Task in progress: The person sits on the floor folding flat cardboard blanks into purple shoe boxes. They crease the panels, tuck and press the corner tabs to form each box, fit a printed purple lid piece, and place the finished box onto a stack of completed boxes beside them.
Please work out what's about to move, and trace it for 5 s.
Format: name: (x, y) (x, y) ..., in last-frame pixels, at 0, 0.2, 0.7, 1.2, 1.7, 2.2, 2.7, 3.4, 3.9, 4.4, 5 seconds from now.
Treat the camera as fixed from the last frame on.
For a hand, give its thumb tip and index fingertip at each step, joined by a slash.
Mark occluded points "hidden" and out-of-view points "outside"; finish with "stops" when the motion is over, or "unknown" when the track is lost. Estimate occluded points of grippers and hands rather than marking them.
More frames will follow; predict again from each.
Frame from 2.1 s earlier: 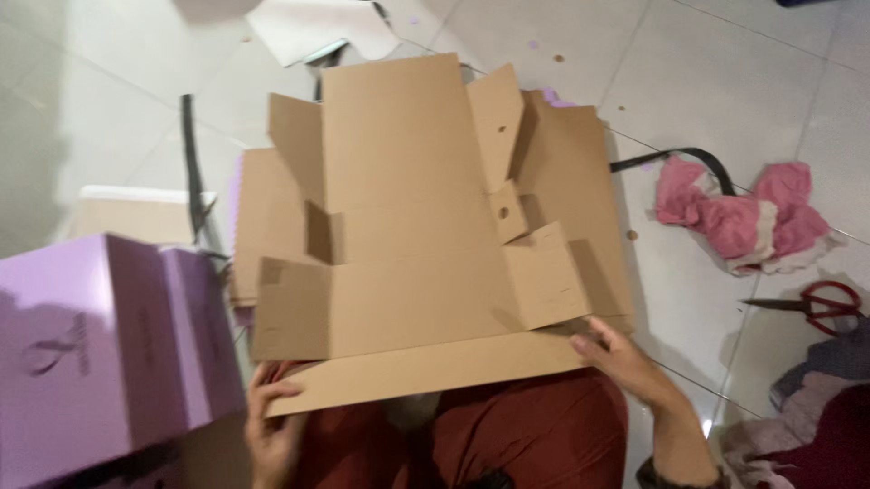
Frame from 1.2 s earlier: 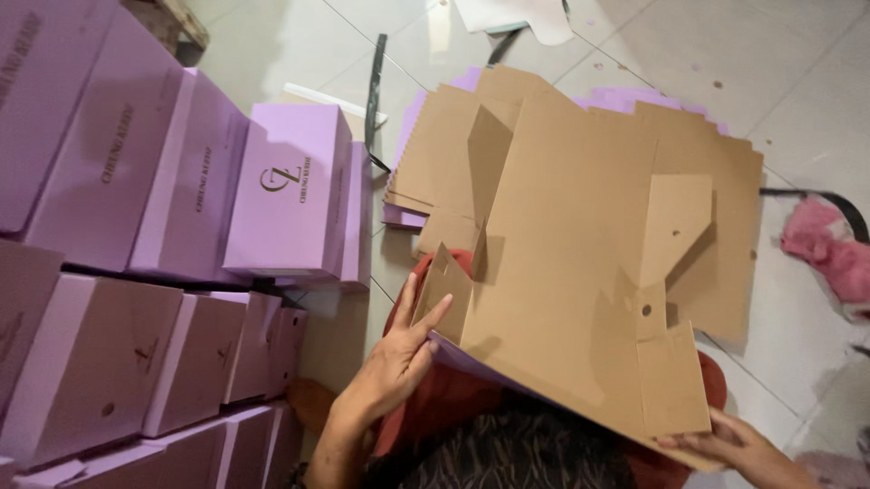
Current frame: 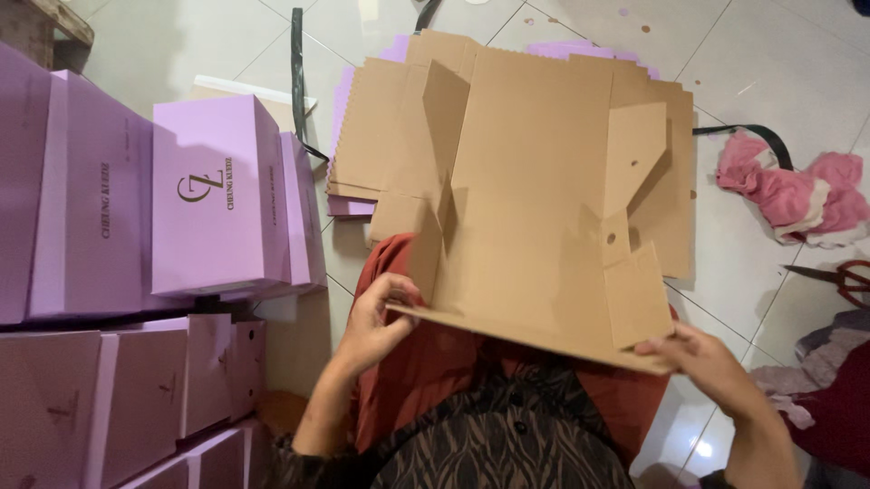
brown and purple cardboard shoe box blank: (527, 217) (527, 200) (525, 224) (510, 204) (493, 195) (472, 192) (471, 201) (484, 198) (487, 194) (482, 177) (478, 172)
left hand: (412, 316)/(417, 293) (427, 308)/(423, 300) (430, 332)/(457, 325) (418, 321)/(443, 253) (386, 322)/(388, 255) (547, 392)/(544, 335) (511, 360)/(510, 361) (510, 331)/(519, 298) (524, 341)/(517, 327) (530, 300)/(515, 301) (514, 284)/(507, 282)
right hand: (653, 341)/(648, 338) (694, 332)/(705, 309) (682, 351)/(691, 301) (625, 343)/(637, 282) (628, 297)/(658, 286) (585, 295)/(599, 279) (581, 311)/(590, 286) (549, 336)/(570, 301) (541, 305)/(536, 297) (552, 285)/(536, 290) (526, 286)/(520, 297)

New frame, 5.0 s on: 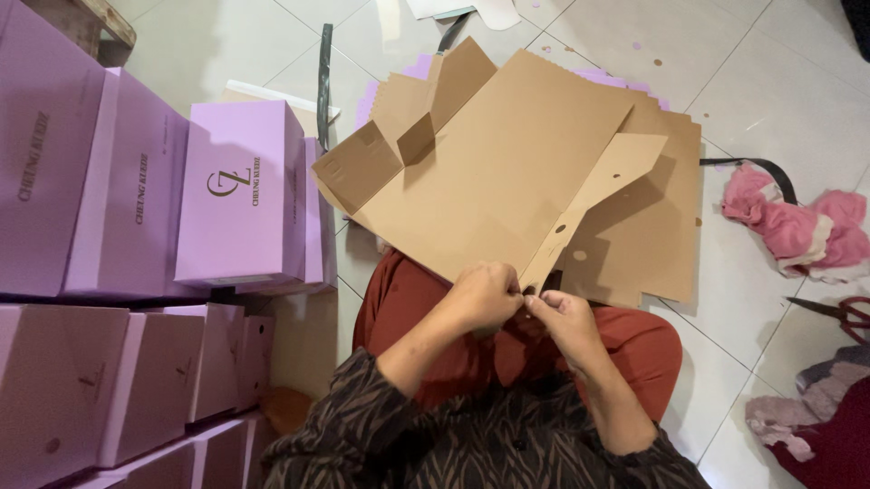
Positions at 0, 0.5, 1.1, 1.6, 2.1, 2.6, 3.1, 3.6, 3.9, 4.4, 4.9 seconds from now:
brown and purple cardboard shoe box blank: (492, 186) (492, 186) (492, 186) (490, 185) (496, 196) (502, 201) (497, 202) (495, 211) stops
left hand: (520, 296)/(513, 294) (526, 292)/(513, 291) (522, 276)/(508, 286) (520, 285)/(509, 293) (508, 293)/(505, 295) (504, 286)/(501, 297) (502, 304)/(503, 306) (477, 342)/(485, 315) (484, 317)/(475, 322) (480, 313)/(473, 321) (476, 314)/(468, 320)
right hand: (532, 299)/(525, 309) (534, 298)/(529, 306) (530, 297)/(523, 298) (528, 303)/(517, 299) (526, 313)/(513, 302) (519, 316)/(509, 307) (510, 320)/(505, 318) (495, 332)/(492, 337) (495, 337)/(488, 336) (488, 332)/(481, 331) (486, 330)/(481, 326)

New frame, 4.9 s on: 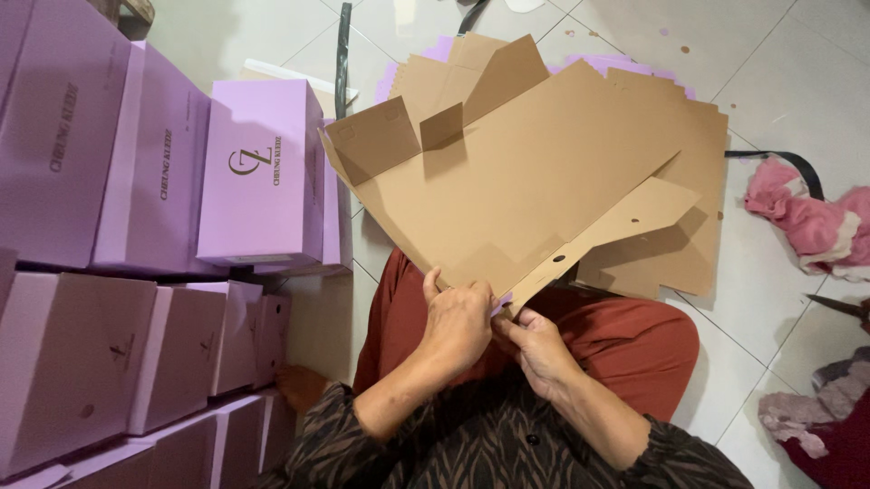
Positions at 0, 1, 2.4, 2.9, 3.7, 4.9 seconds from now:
brown and purple cardboard shoe box blank: (511, 197) (516, 201) (524, 212) (533, 202) (541, 221) (561, 194)
left hand: (493, 300)/(484, 306) (495, 324)/(492, 315) (496, 337)/(483, 327) (488, 346)/(487, 344) (482, 323)/(476, 306) (478, 331)/(476, 325)
right hand: (501, 317)/(495, 313) (504, 316)/(499, 314) (501, 323)/(502, 319) (502, 338)/(504, 335) (506, 326)/(498, 306) (577, 268)/(601, 255)

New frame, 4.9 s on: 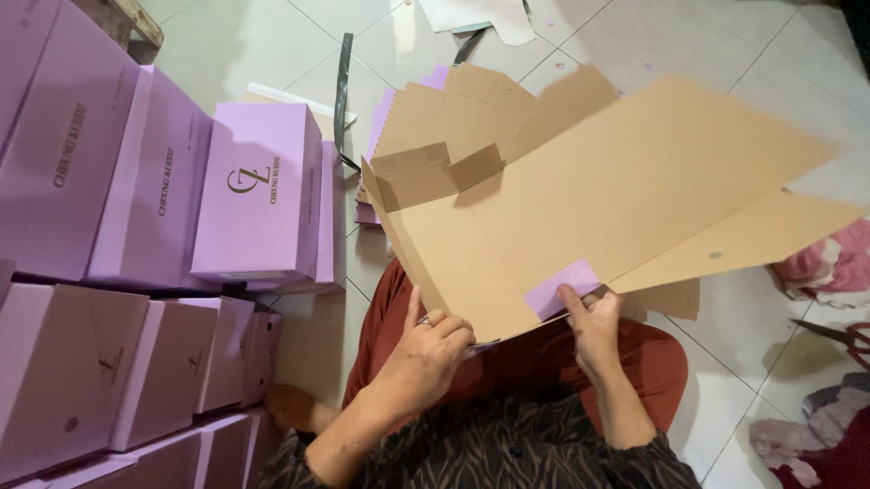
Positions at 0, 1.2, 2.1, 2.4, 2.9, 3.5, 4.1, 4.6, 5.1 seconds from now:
brown and purple cardboard shoe box blank: (551, 217) (558, 155) (572, 171) (570, 174) (576, 179) (576, 183) (575, 179) stops
left hand: (469, 351)/(466, 345) (585, 257)/(570, 253) (563, 275)/(553, 270) (560, 276)/(547, 275) (565, 291)/(549, 283) (551, 295)/(552, 289) (552, 288)/(555, 281) stops
right hand: (567, 290)/(591, 277) (551, 271)/(549, 259) (556, 293)/(548, 288) (556, 296)/(553, 293) (554, 299)/(551, 295) (548, 299)/(545, 292) (553, 294)/(554, 286) (545, 287)/(541, 281) (553, 282)/(546, 278)

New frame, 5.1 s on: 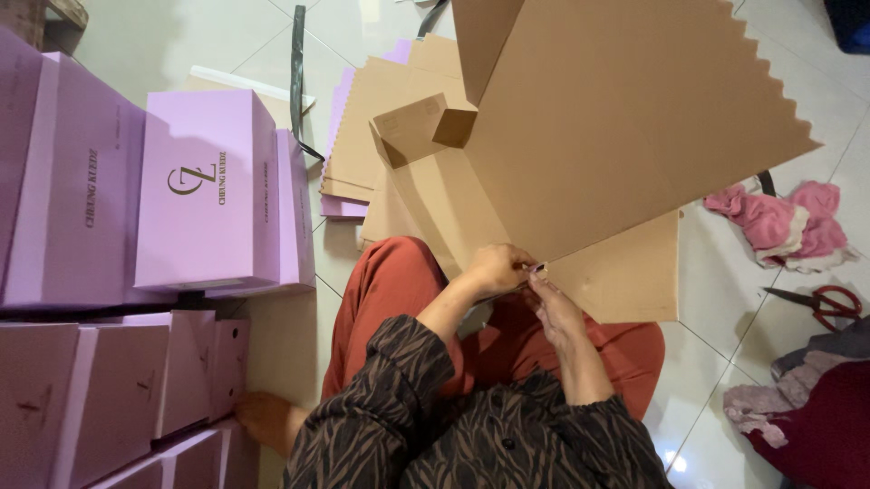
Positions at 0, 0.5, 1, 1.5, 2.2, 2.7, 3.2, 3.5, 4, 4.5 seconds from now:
brown and purple cardboard shoe box blank: (544, 156) (547, 154) (547, 160) (559, 162) (558, 159) (544, 149) (541, 155) (543, 133) (533, 142) (511, 199)
left hand: (526, 273)/(533, 263) (528, 273)/(536, 263) (526, 271)/(530, 266) (528, 271)/(525, 270) (524, 286)/(523, 284) (527, 282)/(528, 264) (409, 221)/(360, 191) (372, 215)/(324, 193) (428, 238)/(420, 211) (468, 295)/(480, 239)
right hand: (530, 266)/(523, 261) (536, 261)/(531, 272) (536, 265)/(528, 276) (533, 274)/(524, 283) (544, 267)/(537, 269) (551, 253)/(541, 260) (527, 272)/(551, 248) (587, 237)/(585, 218) (530, 236)/(539, 210) (529, 269)/(539, 268)

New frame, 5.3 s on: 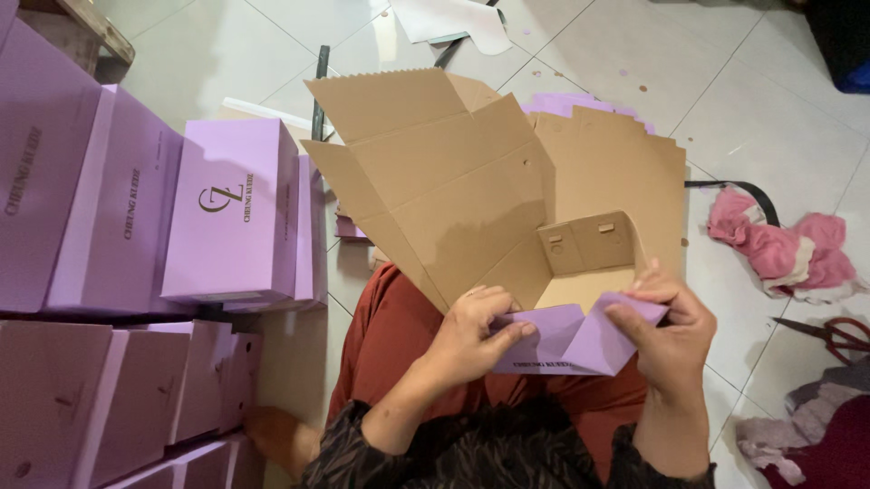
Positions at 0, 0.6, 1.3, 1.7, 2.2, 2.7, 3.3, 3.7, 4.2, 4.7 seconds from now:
brown and purple cardboard shoe box blank: (496, 244) (506, 243) (479, 263) (476, 213) (442, 217) (464, 224) (427, 221) (416, 229) (416, 228) (421, 232)
left hand: (531, 331)/(516, 324) (524, 337)/(514, 330) (545, 327)/(537, 305) (544, 318)/(543, 315) (542, 314)/(546, 294) (550, 308)/(556, 304) (553, 305)/(547, 304) (541, 289)/(544, 287) (533, 298)/(544, 289) (540, 318)/(552, 304)
right hand: (607, 305)/(630, 302) (680, 274)/(697, 277) (634, 318)/(610, 262) (590, 312)/(614, 299) (555, 313)/(555, 303) (550, 338)/(575, 329) (557, 318)/(549, 314) (553, 312)/(550, 309) (548, 314)/(544, 307) (548, 325)/(542, 312)

